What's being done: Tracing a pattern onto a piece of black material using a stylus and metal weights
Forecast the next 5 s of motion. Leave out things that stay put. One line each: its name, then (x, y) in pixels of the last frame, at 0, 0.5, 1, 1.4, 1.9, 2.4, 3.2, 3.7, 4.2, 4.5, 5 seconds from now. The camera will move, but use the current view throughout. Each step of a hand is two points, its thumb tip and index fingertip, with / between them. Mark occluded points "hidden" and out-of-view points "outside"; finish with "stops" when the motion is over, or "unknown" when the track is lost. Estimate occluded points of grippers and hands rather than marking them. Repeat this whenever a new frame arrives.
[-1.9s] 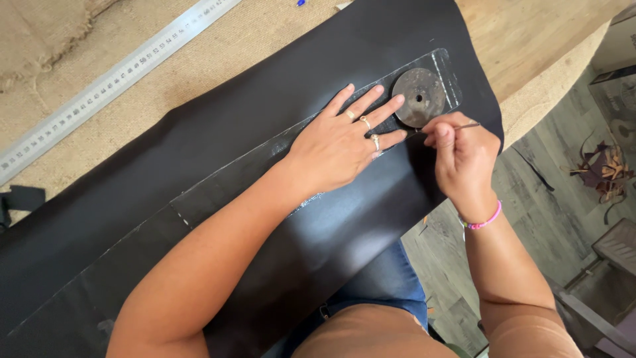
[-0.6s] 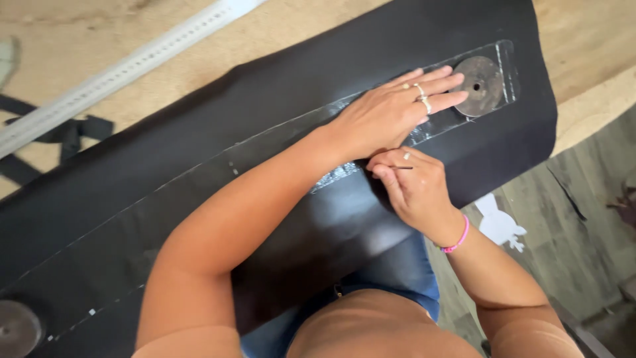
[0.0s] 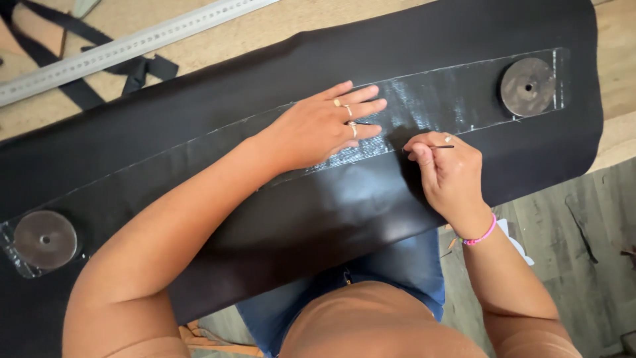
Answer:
thin metal stylus: (427, 147) (377, 159) (379, 162) (368, 164) (358, 167) (405, 152) (361, 163) (347, 167) (296, 185) (270, 196) (266, 191)
left hand: (358, 141)/(378, 128) (352, 144)/(373, 131) (353, 144)/(374, 131) (352, 143)/(372, 133) (351, 142)/(370, 133) (356, 144)/(375, 132) (359, 150)/(378, 129) (357, 154)/(376, 130) (358, 150)/(381, 128) (359, 151)/(381, 128) (261, 173)/(278, 158)
right hand: (416, 143)/(406, 146) (366, 155)/(361, 157) (369, 158)/(360, 160) (357, 159)/(354, 164) (345, 164)/(344, 167) (397, 145)/(393, 151) (364, 158)/(361, 162) (345, 164)/(346, 168) (289, 184)/(292, 185) (263, 195)/(267, 195) (255, 193)/(264, 191)

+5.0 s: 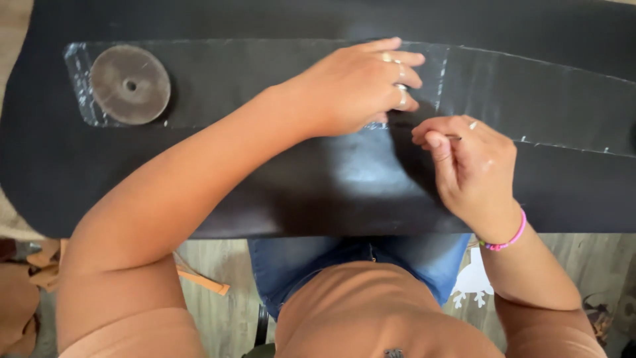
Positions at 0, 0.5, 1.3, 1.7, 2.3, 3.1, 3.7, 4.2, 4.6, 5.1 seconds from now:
thin metal stylus: (435, 135) (398, 132) (332, 129) (322, 127) (321, 128) (359, 125) (290, 121) (289, 122) (239, 123) (237, 123)
left hand: (382, 117)/(411, 107) (362, 102)/(389, 108) (360, 88)/(383, 93) (310, 97)/(327, 90) (300, 97)/(339, 112) (298, 101)/(341, 111) (295, 101)/(302, 119) (244, 125)/(245, 111) (265, 150)/(234, 113) (263, 151)/(233, 112)
right hand: (434, 132)/(419, 135) (395, 128)/(386, 134) (324, 126)/(324, 129) (320, 119)/(320, 128) (318, 121)/(319, 129) (357, 117)/(354, 125) (283, 119)/(288, 120) (279, 115)/(286, 124) (229, 121)/(242, 126) (226, 123)/(235, 124)

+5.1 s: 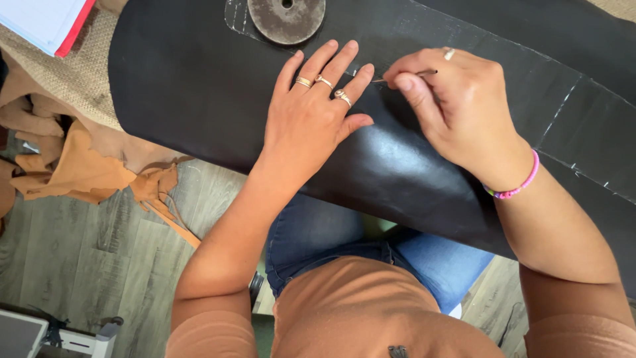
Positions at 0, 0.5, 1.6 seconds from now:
thin metal stylus: (402, 78) (437, 84) (414, 51)
left hand: (368, 120)/(368, 69) (367, 120)/(369, 70) (359, 117)/(342, 62)
right hand: (400, 72)/(392, 78) (422, 82)/(416, 92) (378, 69)/(386, 70)

